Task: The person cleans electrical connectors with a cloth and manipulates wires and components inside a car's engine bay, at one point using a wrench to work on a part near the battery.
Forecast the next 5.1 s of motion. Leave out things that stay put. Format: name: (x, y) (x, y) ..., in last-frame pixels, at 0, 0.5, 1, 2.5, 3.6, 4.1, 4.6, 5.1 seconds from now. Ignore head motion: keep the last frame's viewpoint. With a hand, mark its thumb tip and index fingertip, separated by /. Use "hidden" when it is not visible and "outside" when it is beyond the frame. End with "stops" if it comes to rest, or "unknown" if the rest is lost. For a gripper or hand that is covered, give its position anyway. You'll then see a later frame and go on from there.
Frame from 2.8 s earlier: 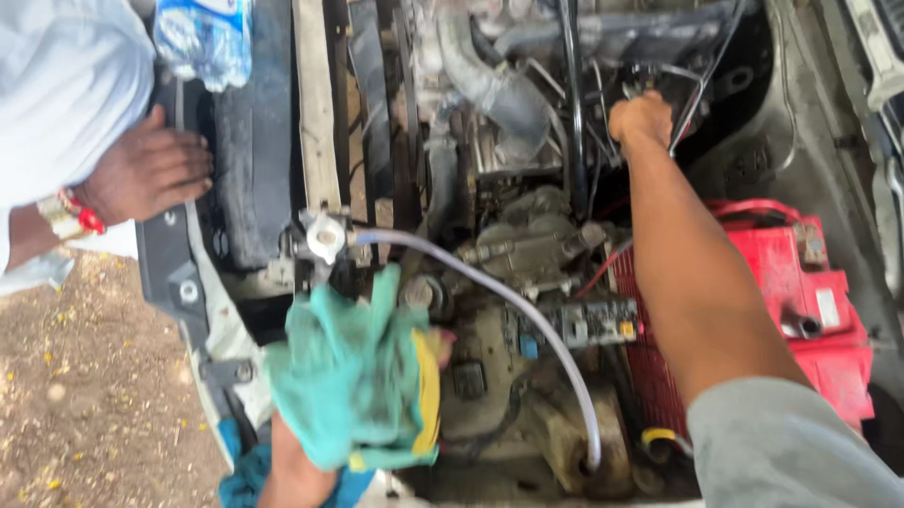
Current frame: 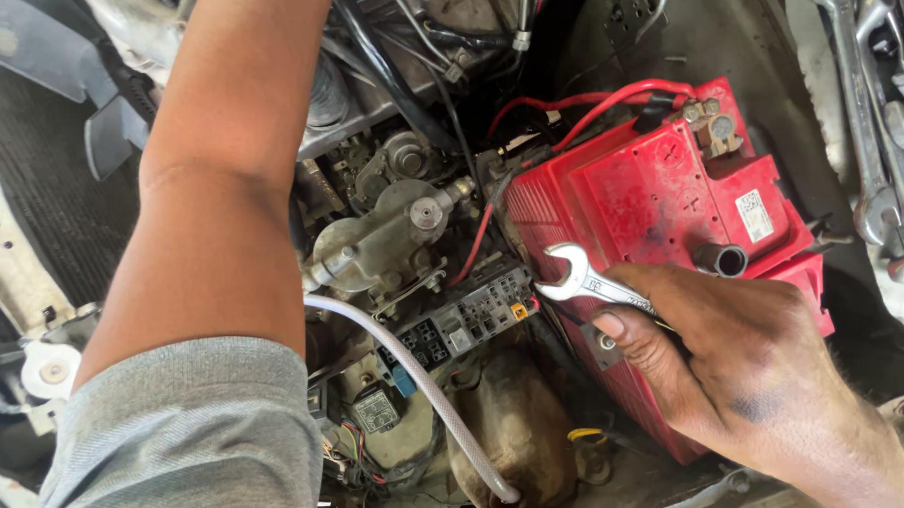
silver open-end wrench: (600, 286) (625, 245) (620, 206) (577, 317) (587, 285) (609, 258) (625, 254) (616, 256)
teal, pink and yellow cloth bundle: hidden (374, 13) (374, 13) (374, 13) (374, 13) outside outside outside
right hand: (610, 333)/(612, 279) (618, 266)/(628, 227) (617, 240)/(625, 228) (589, 355)/(609, 332) (588, 315)/(623, 303) (615, 293)/(621, 265) (631, 291)/(635, 252) (625, 296)/(625, 251)

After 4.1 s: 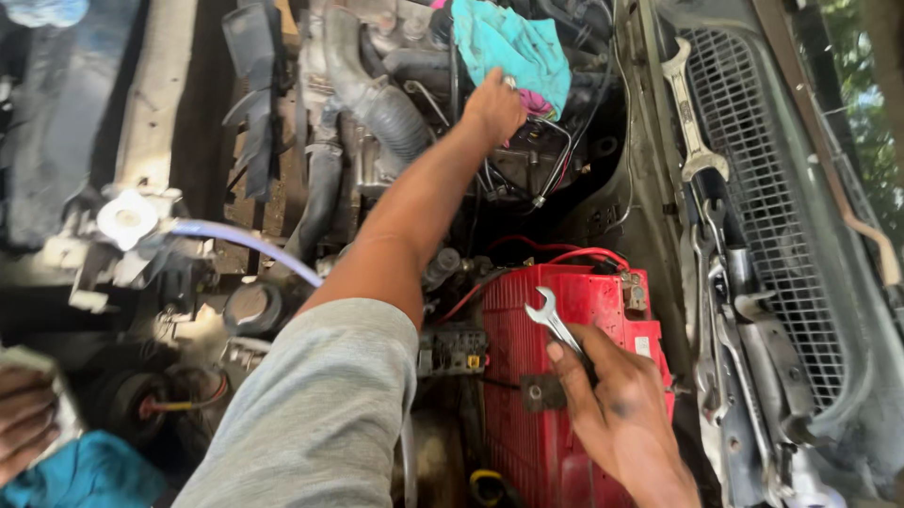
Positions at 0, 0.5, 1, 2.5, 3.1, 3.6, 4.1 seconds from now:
silver open-end wrench: (559, 327) (569, 331) (563, 331) (568, 328) (597, 307) (591, 320) (593, 310)
teal, pink and yellow cloth bundle: (514, 56) (577, 79) (576, 92) (561, 108) (570, 92) stops
left hand: (512, 117)/(508, 106) (552, 87)/(559, 77) (524, 104)/(535, 101) (532, 109)/(530, 103) outside outside outside/(268, 453)
right hand: (557, 349)/(564, 337) (566, 353)/(574, 334) (561, 355)/(568, 331) (566, 347)/(572, 332) (587, 332)/(607, 345) (583, 338)/(601, 344) (586, 330)/(609, 350)

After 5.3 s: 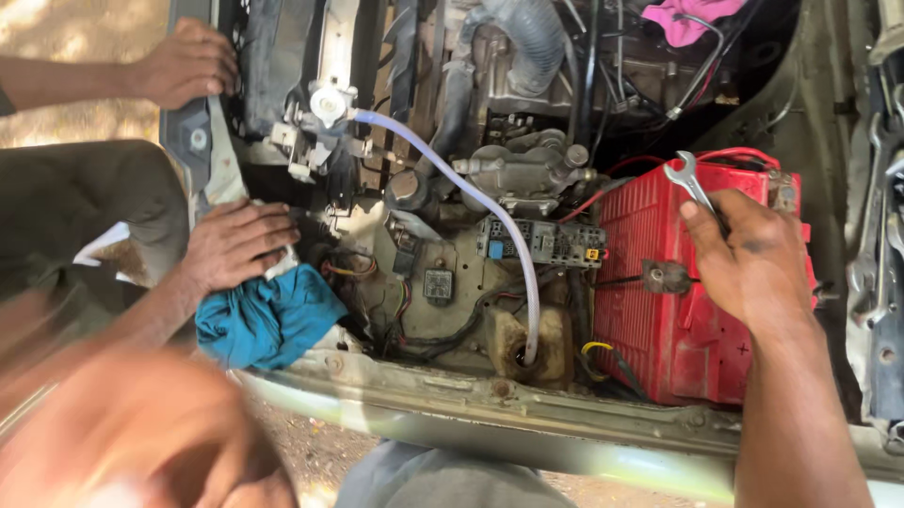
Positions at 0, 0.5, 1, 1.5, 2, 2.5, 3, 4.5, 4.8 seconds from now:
silver open-end wrench: (698, 192) (668, 144) (645, 63) (651, 63) (658, 66) (665, 73) (669, 74) (671, 70) (661, 86)
left hand: (273, 249)/(293, 228) (516, 336)/(532, 309) (539, 331)/(562, 302) (258, 206)/(289, 226) (258, 201)/(290, 223) (271, 204)/(295, 223) (262, 195)/(278, 217) (268, 218)/(292, 242) (267, 227)/(296, 250)
right hand: (688, 208)/(703, 216) (660, 160)/(669, 157) (639, 73)/(652, 71) (646, 74)/(656, 78) (653, 73)/(659, 76) (667, 80)/(682, 81) (660, 84)/(685, 82) (661, 70)/(681, 84) (657, 67)/(680, 83)

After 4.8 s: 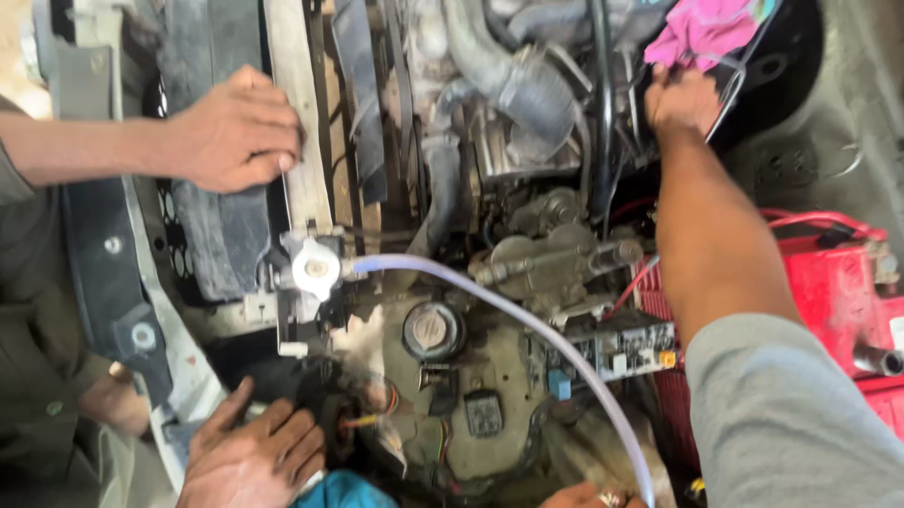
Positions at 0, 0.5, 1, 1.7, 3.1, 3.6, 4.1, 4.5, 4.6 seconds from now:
silver open-end wrench: (667, 73) (672, 50) (669, 51) (670, 52) (656, 45) (686, 62) (693, 291) (732, 297) (746, 298)
left hand: (254, 382)/(299, 403) (257, 377)/(295, 404) (258, 368)/(294, 397) (252, 366)/(294, 390) (335, 432)/(322, 412) (635, 507)/(647, 470) (609, 494)/(618, 461) (579, 435)/(575, 412) (578, 420)/(571, 397)
right hand: (662, 53)/(688, 66) (667, 57)/(680, 61) (668, 64)/(680, 53) (667, 66)/(680, 62) (658, 44)/(675, 45) (675, 97)/(708, 74) (683, 315)/(691, 288) (733, 322)/(739, 297) (743, 322)/(750, 298)

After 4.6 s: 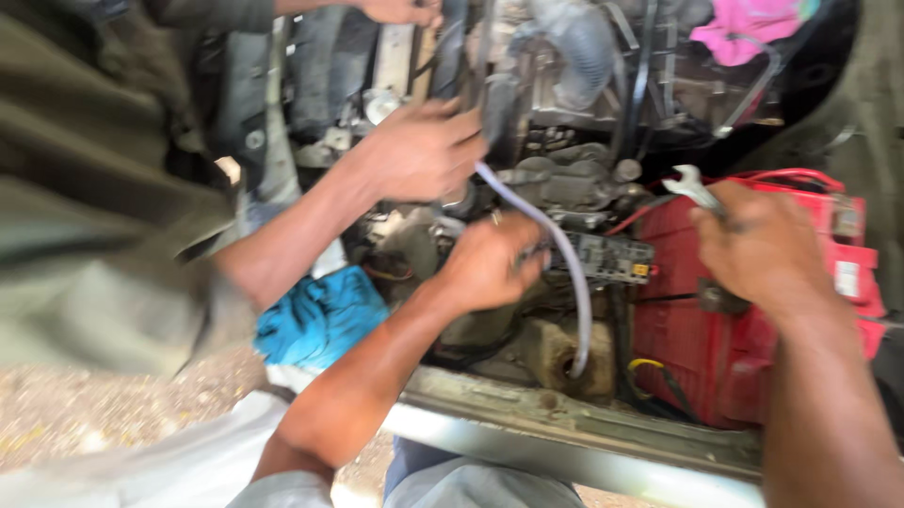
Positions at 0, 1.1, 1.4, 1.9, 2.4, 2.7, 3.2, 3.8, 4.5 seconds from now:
silver open-end wrench: (703, 198) (717, 183) (714, 182) (709, 180) (707, 184) (704, 186) (706, 181) (708, 181) (701, 177)
left hand: (546, 251)/(544, 231) (552, 291)/(558, 263) (551, 292)/(556, 264) (547, 292)/(554, 263) (542, 289)/(548, 264) (540, 289)/(546, 264) (542, 290)/(548, 265) (544, 291)/(550, 264) (497, 214)/(495, 195)
right hand: (698, 214)/(709, 203) (714, 201)/(722, 192) (712, 203)/(720, 190) (705, 201)/(714, 189) (707, 202)/(716, 198) (703, 202)/(715, 198) (705, 198)/(712, 187) (707, 198)/(716, 194) (701, 196)/(708, 184)

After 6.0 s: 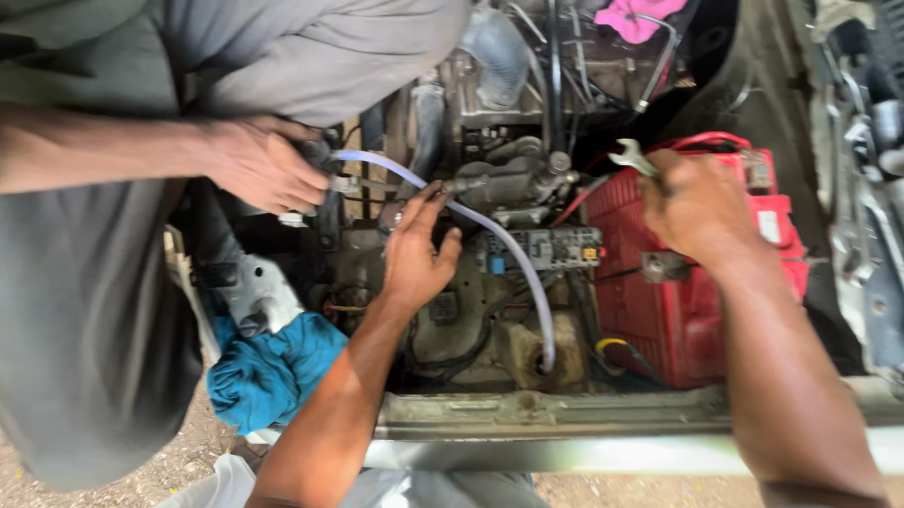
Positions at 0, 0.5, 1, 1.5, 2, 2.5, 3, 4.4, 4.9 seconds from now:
silver open-end wrench: (643, 165) (614, 48) (599, 60) hidden hidden hidden hidden hidden hidden
left hand: (453, 229)/(447, 188) (479, 263)/(485, 236) (475, 263)/(480, 237) (476, 261)/(481, 237) (472, 262)/(477, 239) (466, 272)/(477, 241) (466, 280)/(479, 246) (468, 275)/(476, 246) (467, 271)/(471, 245)
right hand: (644, 184)/(647, 171) (611, 60)/(623, 53) (599, 72)/(612, 67) (596, 57)/(602, 60) (590, 69)/(609, 64) (597, 61)/(605, 59) (599, 56)/(610, 51) (612, 43)/(618, 37) (604, 39)/(608, 38)

